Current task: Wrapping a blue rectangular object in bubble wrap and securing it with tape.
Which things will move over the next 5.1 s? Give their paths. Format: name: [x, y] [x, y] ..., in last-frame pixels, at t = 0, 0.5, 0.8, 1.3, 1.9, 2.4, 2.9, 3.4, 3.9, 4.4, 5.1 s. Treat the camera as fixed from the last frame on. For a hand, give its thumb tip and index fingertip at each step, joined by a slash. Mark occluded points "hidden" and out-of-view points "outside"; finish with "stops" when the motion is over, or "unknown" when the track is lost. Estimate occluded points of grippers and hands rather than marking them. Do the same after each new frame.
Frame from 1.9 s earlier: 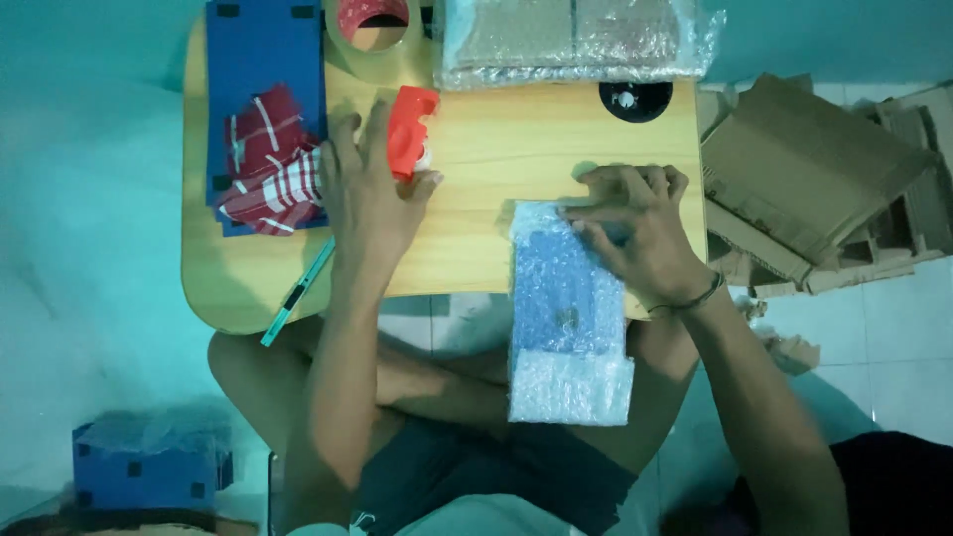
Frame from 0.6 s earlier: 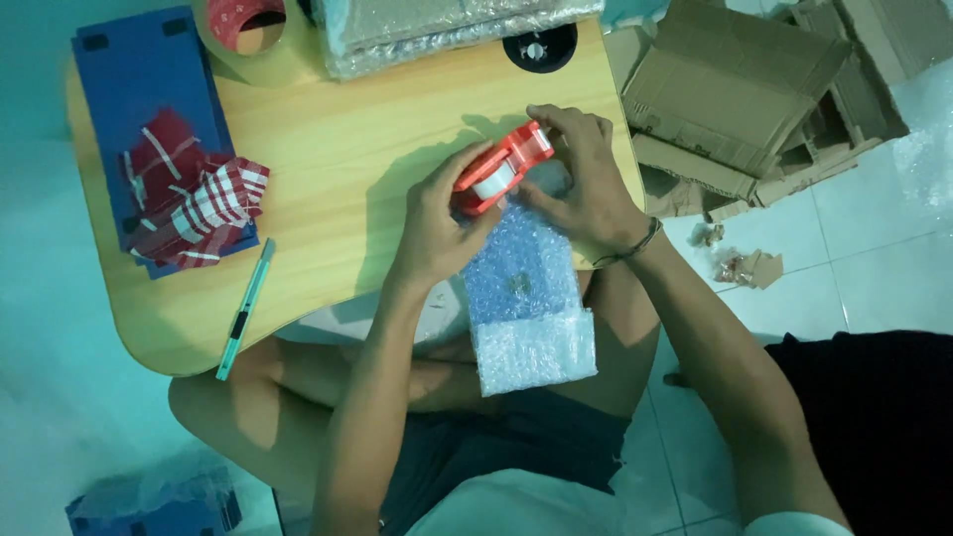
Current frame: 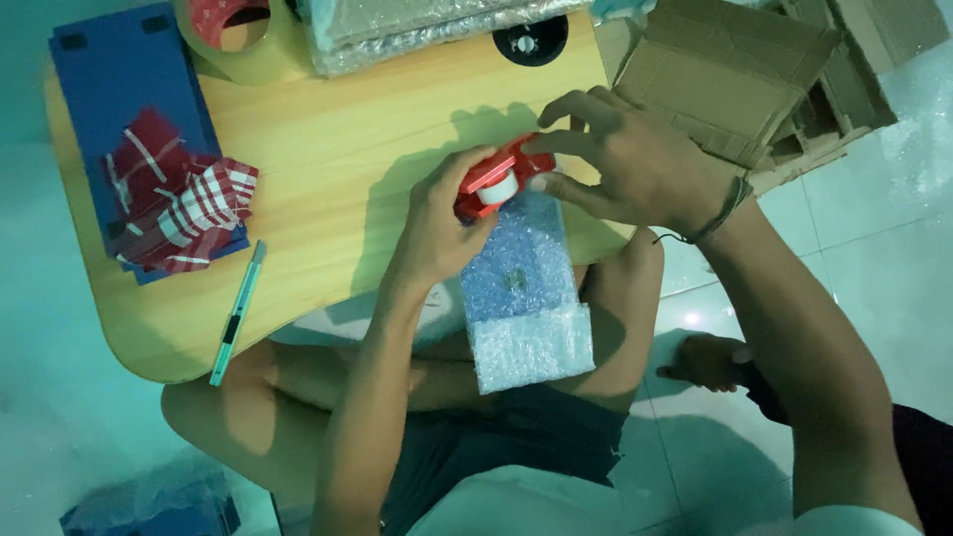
right hand: [548, 182]/[546, 143] [551, 181]/[535, 145] [559, 187]/[550, 165] [596, 170]/[582, 165] [572, 165]/[564, 124] [577, 176]/[565, 116] [572, 171]/[566, 119] [570, 170]/[541, 141] [554, 160]/[545, 91] [552, 158]/[540, 97] [550, 153]/[554, 105]

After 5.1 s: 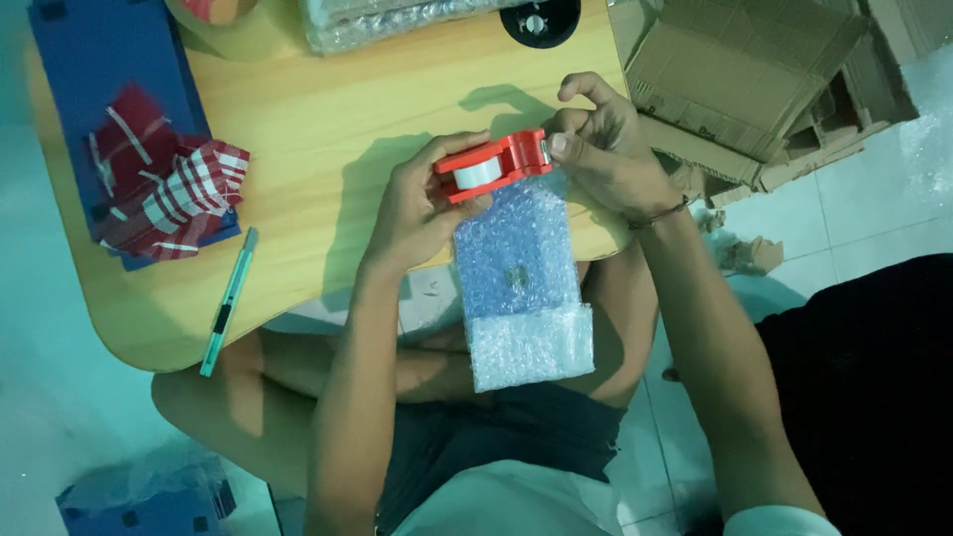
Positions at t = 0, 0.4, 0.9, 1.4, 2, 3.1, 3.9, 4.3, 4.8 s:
red tape dispenser: [491, 165] [495, 166] [495, 167] [482, 163] [323, 128] [320, 137] stops
left hand: [492, 211]/[484, 137] [495, 211]/[487, 139] [500, 212]/[491, 141] [489, 211]/[478, 140] [352, 156]/[299, 118] [525, 171]/[528, 178] [516, 188]/[515, 190] [397, 193]/[415, 192] [478, 205]/[434, 153]
right hand: [558, 149]/[565, 99] [560, 147]/[587, 113] [559, 149]/[592, 123] [579, 113]/[586, 95] [625, 110]/[572, 90] [596, 135]/[545, 96] [541, 150]/[522, 115] [506, 188]/[493, 140] [494, 202]/[484, 160]

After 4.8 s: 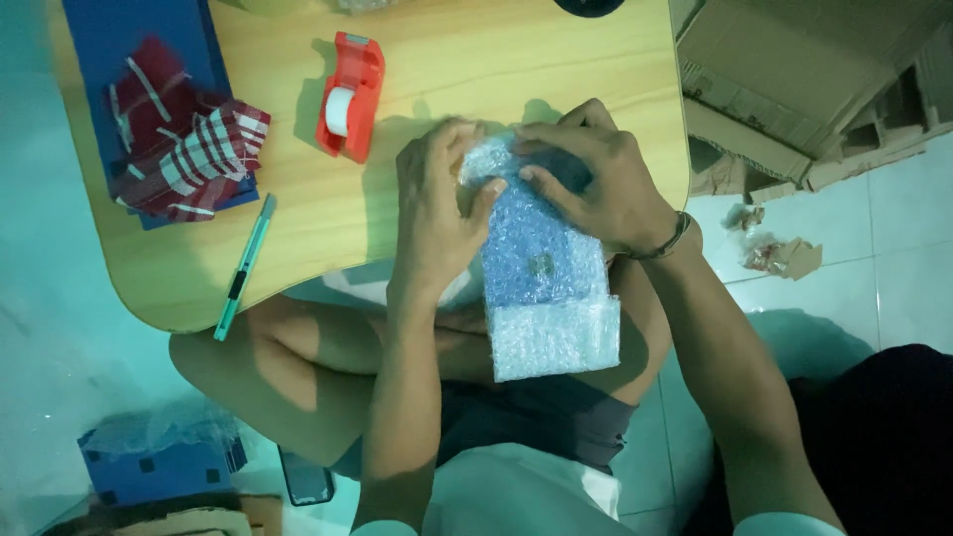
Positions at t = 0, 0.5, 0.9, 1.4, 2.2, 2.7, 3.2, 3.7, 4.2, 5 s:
left hand: [511, 179]/[469, 121] [491, 186]/[460, 137] [490, 187]/[464, 142] [498, 254]/[507, 189] [466, 201]/[499, 203] [462, 194]/[500, 201] [460, 188]/[497, 208] [471, 232]/[502, 209] [498, 196]/[509, 170] [492, 206]/[496, 198]
right hand: [526, 177]/[519, 131] [504, 188]/[509, 130] [502, 187]/[504, 142] [516, 174]/[508, 147] [530, 165]/[512, 144] [528, 167]/[509, 143] [523, 202]/[505, 169] [521, 195]/[502, 163] [535, 186]/[514, 162] [528, 185]/[505, 165]

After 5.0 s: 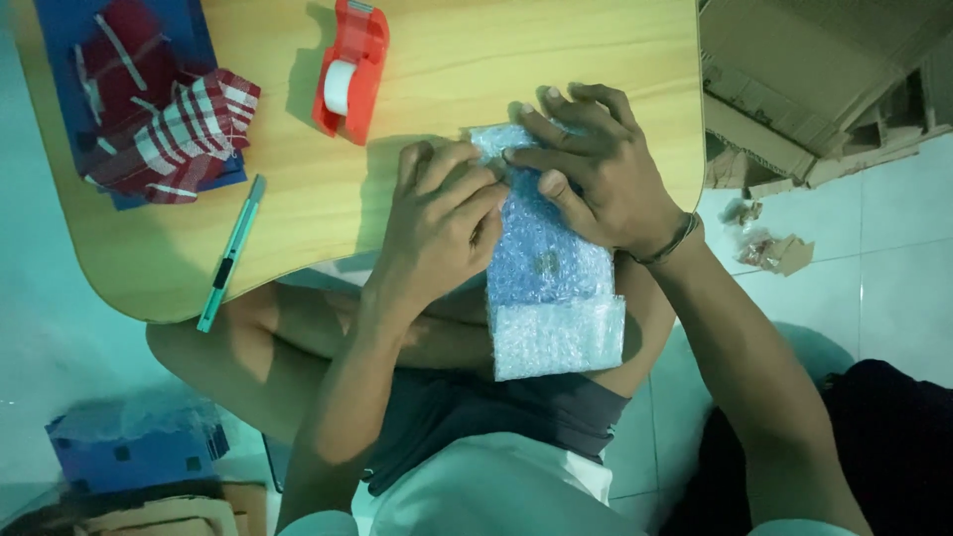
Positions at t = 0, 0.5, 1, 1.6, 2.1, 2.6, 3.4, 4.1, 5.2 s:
bubble-wrapped blue rectangular panel: [549, 252] [546, 253] [546, 250] [550, 255] [545, 253] [546, 247] [512, 175] [519, 154] [524, 162]
left hand: [497, 199]/[502, 192] [500, 198]/[508, 180] [512, 211]/[508, 164] [522, 219]/[506, 167] [521, 215]/[506, 185] [524, 201]/[491, 190] [486, 184]/[460, 153] [518, 219]/[490, 165] [524, 224]/[484, 174]
right hand: [538, 180]/[513, 156] [541, 180]/[520, 149] [545, 176]/[532, 113] [553, 156]/[561, 100] [601, 145]/[606, 124] [567, 254]/[602, 143] [534, 172]/[589, 72] [542, 137]/[592, 45] [561, 149]/[602, 56]

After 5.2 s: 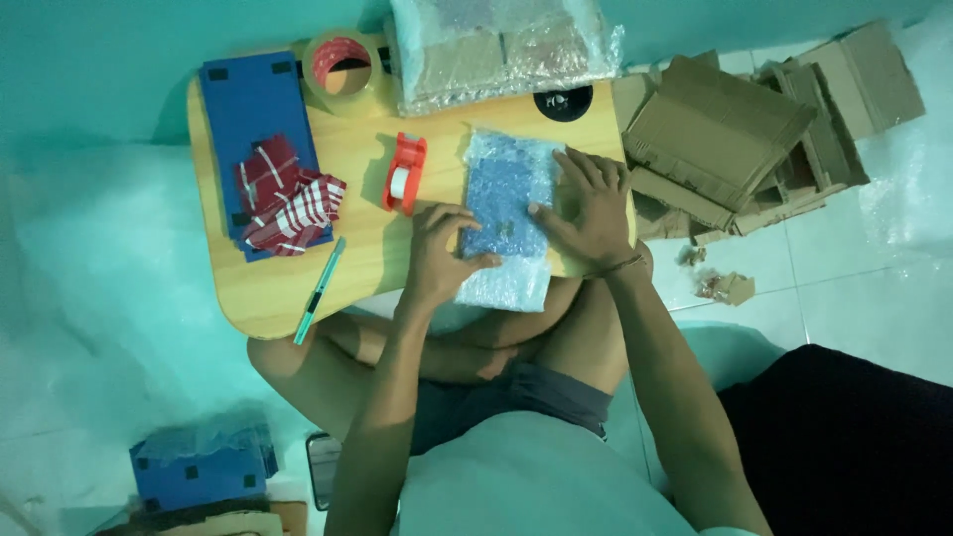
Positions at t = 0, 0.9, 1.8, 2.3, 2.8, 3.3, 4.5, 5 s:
red tape dispenser: [404, 174] [404, 174] [453, 267] [442, 277] [440, 289] [445, 295] [393, 240] [405, 222]
left hand: [507, 258]/[480, 227] [432, 217]/[418, 209] [445, 289]/[446, 248] [426, 294]/[437, 256] [434, 305]/[437, 264] [441, 317]/[435, 274] [409, 269]/[386, 236] [441, 238]/[396, 217]
right hand: [529, 210]/[553, 154] [524, 202]/[564, 137] [470, 276]/[461, 256] [480, 284]/[486, 287] [505, 298]/[515, 297] [498, 295]/[515, 302] [604, 267]/[567, 260] [527, 288]/[519, 269]

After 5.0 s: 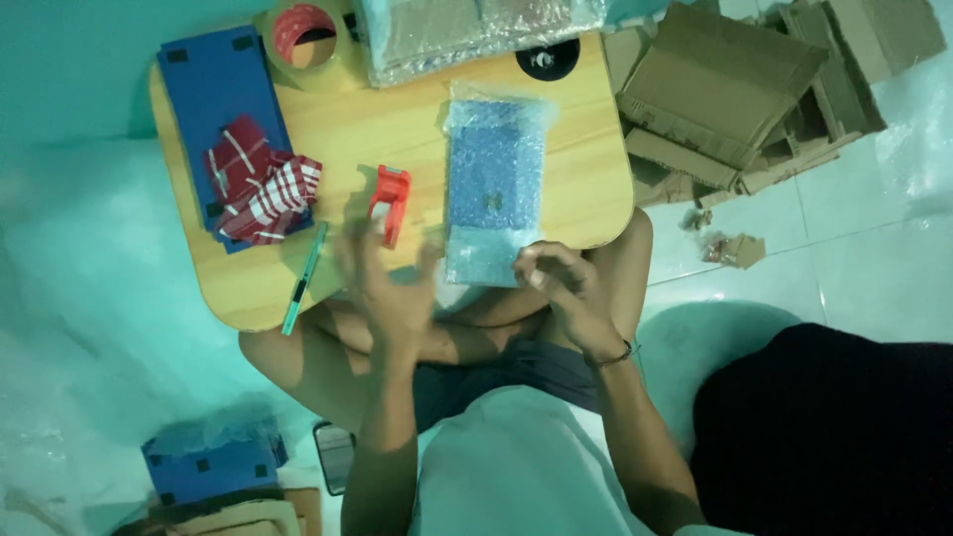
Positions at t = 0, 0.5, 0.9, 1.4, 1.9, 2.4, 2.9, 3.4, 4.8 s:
bubble-wrapped blue rectangular panel: [496, 188] [496, 188] [496, 188] [494, 207] stops
left hand: [435, 230]/[385, 212] [509, 277]/[505, 269] [518, 284]/[520, 299] [485, 245]/[487, 249] [518, 158]/[525, 164] [515, 151]/[519, 168] [520, 155]/[518, 181] [514, 168]/[531, 150] [540, 222]/[526, 177]
right hand: [531, 275]/[521, 254] [512, 323]/[504, 261] [565, 202]/[572, 177] [538, 176]/[536, 120] [535, 179]/[533, 140] [534, 190]/[539, 162] [536, 186]/[534, 145] stops

